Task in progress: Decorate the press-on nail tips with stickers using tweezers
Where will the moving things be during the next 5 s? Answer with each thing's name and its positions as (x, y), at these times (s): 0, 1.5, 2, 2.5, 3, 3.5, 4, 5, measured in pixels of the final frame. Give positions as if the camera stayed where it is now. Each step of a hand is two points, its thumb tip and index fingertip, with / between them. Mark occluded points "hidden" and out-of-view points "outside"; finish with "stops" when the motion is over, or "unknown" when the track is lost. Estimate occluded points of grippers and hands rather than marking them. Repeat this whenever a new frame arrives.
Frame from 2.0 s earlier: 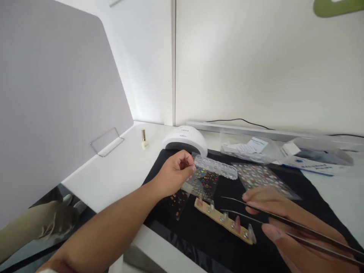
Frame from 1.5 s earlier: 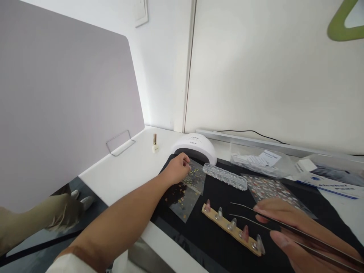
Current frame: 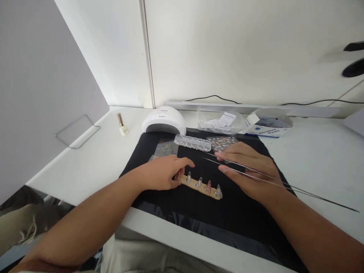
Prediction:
long silver tweezers: (273, 180) (221, 188) (221, 210) stops
wooden stand with press-on nail tips: (198, 186) (187, 179) (187, 180) (190, 177) (190, 176) (189, 175) (188, 176) (187, 172)
left hand: (177, 180)/(193, 169) (170, 169)/(184, 157) (166, 165)/(181, 152) (175, 160)/(176, 160) (179, 161)/(175, 162) (177, 159)/(173, 161) (173, 160)/(171, 162) (174, 156)/(171, 157)
right hand: (220, 162)/(213, 155) (220, 164)/(208, 166) (220, 167)/(213, 171) (221, 170)/(212, 173) (223, 169)/(205, 168) (214, 178)/(200, 178) (200, 206)/(202, 190) (199, 186)/(205, 189)

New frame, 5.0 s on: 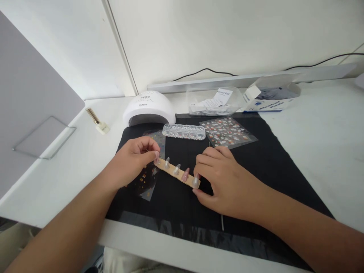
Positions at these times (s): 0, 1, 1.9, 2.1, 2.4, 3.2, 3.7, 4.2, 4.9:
long silver tweezers: (222, 218) (222, 218) (222, 218) (222, 218) (222, 218) (212, 182) (231, 151) (218, 162) (211, 160)
left hand: (160, 153)/(157, 155) (157, 147)/(156, 145) (152, 149)/(153, 149) (151, 150)/(152, 150) (151, 151)/(153, 150) (152, 150)/(152, 149) (151, 149)/(152, 149) (158, 142)/(153, 148) (156, 148)/(152, 152)
right hand: (194, 182)/(201, 185) (198, 194)/(201, 189) (204, 187)/(200, 192) (220, 173)/(206, 176) (238, 168)/(214, 168) (221, 160)/(214, 168) (219, 153)/(219, 157) (215, 157)/(219, 164) (216, 160)/(221, 167)

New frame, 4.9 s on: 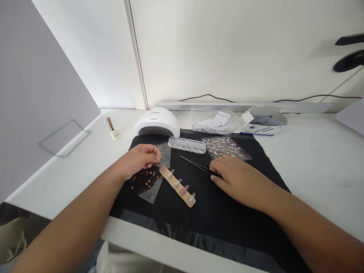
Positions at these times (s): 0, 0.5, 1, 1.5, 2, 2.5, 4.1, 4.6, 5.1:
long silver tweezers: (209, 171) (210, 174) (202, 171) (202, 171) (202, 171) (202, 171) outside hidden hidden
wooden stand with press-on nail tips: (177, 186) (177, 186) (177, 186) (177, 184) (175, 184) (174, 185) (169, 190) (169, 190) (172, 185)
left hand: (162, 157)/(158, 160) (160, 160)/(159, 163) (161, 162)/(159, 163) (163, 163)/(161, 166) stops
right hand: (214, 173)/(217, 180) (213, 177)/(216, 181) (206, 193)/(207, 188) (186, 207)/(196, 199) (183, 203)/(192, 205) (178, 209)/(189, 208) (75, 166)/(95, 144) (184, 181)/(179, 170) (163, 172)/(158, 164)

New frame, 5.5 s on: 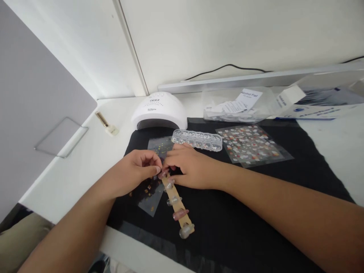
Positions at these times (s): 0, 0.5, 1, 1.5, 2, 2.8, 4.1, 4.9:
wooden stand with press-on nail tips: (175, 200) (179, 209) (181, 209) (181, 209) (180, 210) (181, 210) (180, 211) (175, 212)
left hand: (160, 170)/(158, 173) (166, 178)/(162, 182) (168, 177)/(165, 183) (167, 177)/(165, 182) (168, 177)/(165, 182) (167, 178)/(165, 182) (167, 175)/(165, 183) (164, 173)/(164, 180)
right hand: (165, 179)/(166, 175) (166, 180)/(173, 180) (165, 181)/(173, 180) (165, 180)/(173, 180) (165, 181)/(172, 181) (167, 180)/(175, 180) (165, 179)/(168, 172) unknown

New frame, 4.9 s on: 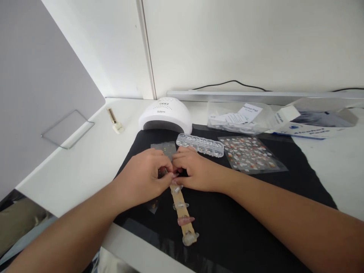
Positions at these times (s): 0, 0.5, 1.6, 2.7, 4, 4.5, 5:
wooden stand with press-on nail tips: (181, 207) (181, 208) (180, 207) (180, 208) hidden (183, 203) (183, 224)
left hand: (169, 173)/(168, 179) (169, 175)/(167, 182) (165, 172)/(171, 181) (168, 177)/(174, 185) (160, 163)/(164, 166) (157, 164)/(163, 167) (147, 222)/(154, 201)

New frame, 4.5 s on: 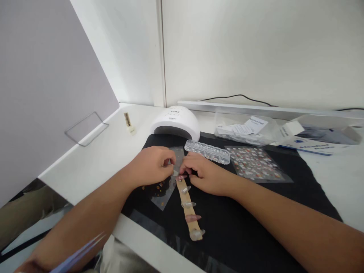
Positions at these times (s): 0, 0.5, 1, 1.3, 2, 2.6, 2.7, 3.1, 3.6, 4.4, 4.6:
wooden stand with press-on nail tips: (188, 206) (190, 220) stops
purple tweezers: (77, 256) (77, 256) (144, 204) (132, 209) hidden hidden hidden (299, 244) (298, 245) (320, 240) (302, 216)
left hand: (168, 167)/(173, 169) (159, 215)/(165, 199) unknown
right hand: (177, 177)/(172, 167) (189, 183)/(185, 176) (148, 197)/(146, 186) (136, 202)/(138, 199) (309, 203)/(278, 194) (241, 224)/(222, 208) (235, 223)/(216, 205) (227, 210)/(209, 194) (225, 210)/(210, 195) (238, 205)/(233, 193) (237, 197)/(233, 186)

